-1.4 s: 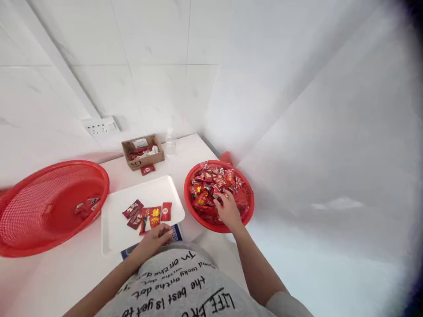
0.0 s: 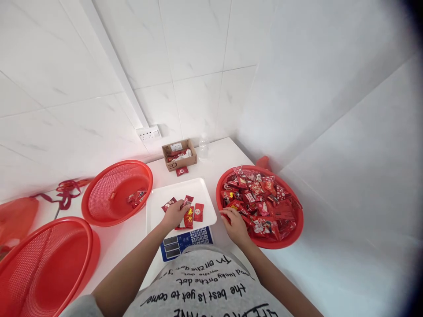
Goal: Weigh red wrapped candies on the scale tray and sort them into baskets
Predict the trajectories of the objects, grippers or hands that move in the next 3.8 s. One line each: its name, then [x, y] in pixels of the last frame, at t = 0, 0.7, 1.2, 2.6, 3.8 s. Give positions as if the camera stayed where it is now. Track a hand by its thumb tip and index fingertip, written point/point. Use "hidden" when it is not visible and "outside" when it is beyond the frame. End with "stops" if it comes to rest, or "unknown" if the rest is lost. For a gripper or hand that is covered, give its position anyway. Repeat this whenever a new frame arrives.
small red mesh basket: [118, 192] [118, 192] [118, 192] [118, 192] [115, 207]

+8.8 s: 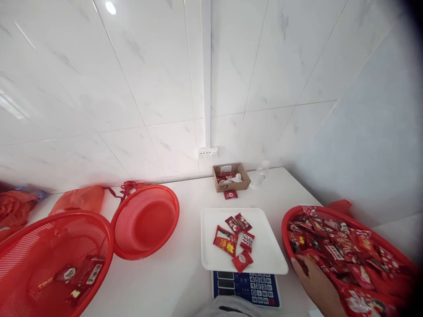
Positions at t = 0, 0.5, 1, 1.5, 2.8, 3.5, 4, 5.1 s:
small red candy with white circle: [243, 260] [243, 260] [243, 260] [243, 260] [243, 251] [205, 208] [187, 187] [187, 187]
small red candy with white label: [247, 241] [247, 241] [247, 241] [247, 241] [247, 241] [247, 241] [253, 242] [208, 212]

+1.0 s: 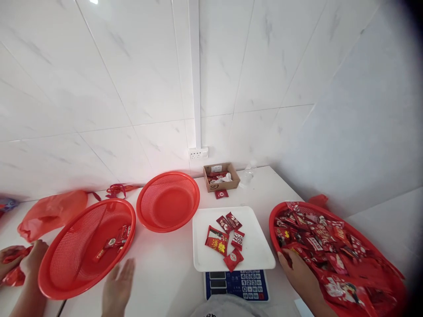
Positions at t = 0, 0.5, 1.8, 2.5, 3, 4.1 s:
small red candy with white circle: [233, 259] [233, 259] [234, 250] [197, 209] [178, 189] [178, 189]
small red candy with white label: [237, 240] [237, 240] [237, 240] [237, 240] [244, 240] [200, 213]
left hand: [128, 256]/[129, 249] [184, 224]/[185, 225] [229, 253]/[233, 240] [204, 210]/[200, 198] [251, 248]/[247, 228] [203, 209]/[202, 204]

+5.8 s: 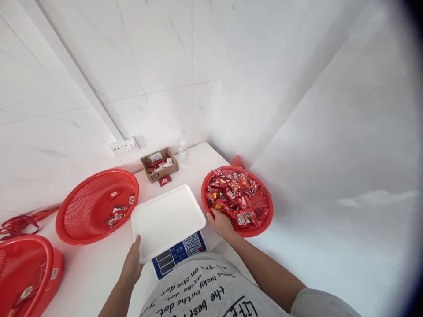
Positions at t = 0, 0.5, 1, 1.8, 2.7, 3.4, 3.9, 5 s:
red packet with white stripe and yellow print: hidden hidden hidden hidden [187, 236] [186, 244] [180, 243] [166, 225]
left hand: [141, 234]/[147, 233] [148, 239]/[149, 240] [155, 234]/[138, 235] [159, 233]/[150, 223] [183, 239]/[186, 236] [180, 241]/[186, 247] [180, 244]/[182, 255] [167, 228]/[168, 221]
right hand: [209, 213]/[209, 211] [212, 212]/[209, 207] [225, 205]/[220, 197] [215, 206]/[213, 207] [183, 242]/[179, 241] [186, 237]/[189, 253] [181, 245]/[183, 260] [191, 230]/[192, 236]

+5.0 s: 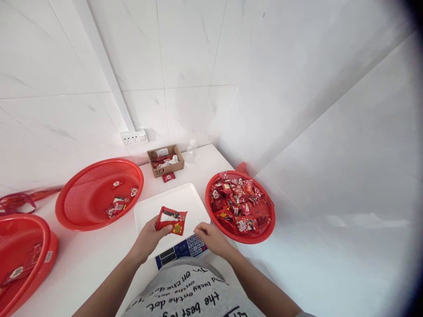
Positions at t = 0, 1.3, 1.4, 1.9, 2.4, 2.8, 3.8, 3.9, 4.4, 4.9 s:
red packet with white stripe and yellow print: [172, 221] [162, 213] stops
large red packet with cartoon couple: hidden [187, 235] [183, 234] [181, 242] [180, 238] [183, 237] [181, 234] [183, 233] [187, 231] [184, 215]
left hand: [174, 224]/[173, 217] [181, 230]/[184, 232] [178, 229]/[182, 232] [179, 232]/[184, 233] [179, 231]/[182, 234] [183, 237]/[185, 249] [182, 235]/[183, 254] [184, 234]/[185, 252] [189, 232]/[190, 248] [187, 217]/[187, 230]
right hand: [195, 230]/[195, 236] [188, 228]/[189, 232] [183, 234]/[181, 236] [177, 245]/[173, 245] [178, 247]/[179, 259] [180, 243]/[178, 254] [182, 243]/[177, 255] [184, 239]/[179, 253] [190, 237]/[188, 251] [216, 207]/[213, 210]

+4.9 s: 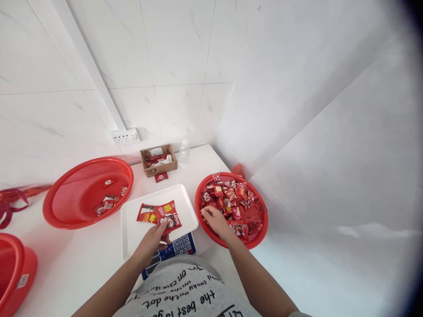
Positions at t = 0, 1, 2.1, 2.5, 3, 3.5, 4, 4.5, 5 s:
red packet with gold edges: hidden hidden [221, 212] [213, 229] [204, 243] [205, 243] [208, 241] [207, 238] [194, 238]
left hand: [168, 220]/[169, 233] [186, 242]/[180, 249] [193, 249]/[187, 254] [209, 243]/[210, 242] [205, 240]/[204, 247] [205, 240]/[206, 239] [203, 235]/[207, 234] [202, 233]/[205, 236] [189, 236]/[188, 245]
right hand: [202, 210]/[200, 213] [207, 204]/[203, 201] [223, 209]/[221, 209] [215, 229]/[208, 226] [203, 245]/[195, 236] [200, 248]/[192, 245] [203, 240]/[199, 254] [203, 235]/[200, 247] [191, 233]/[191, 246]

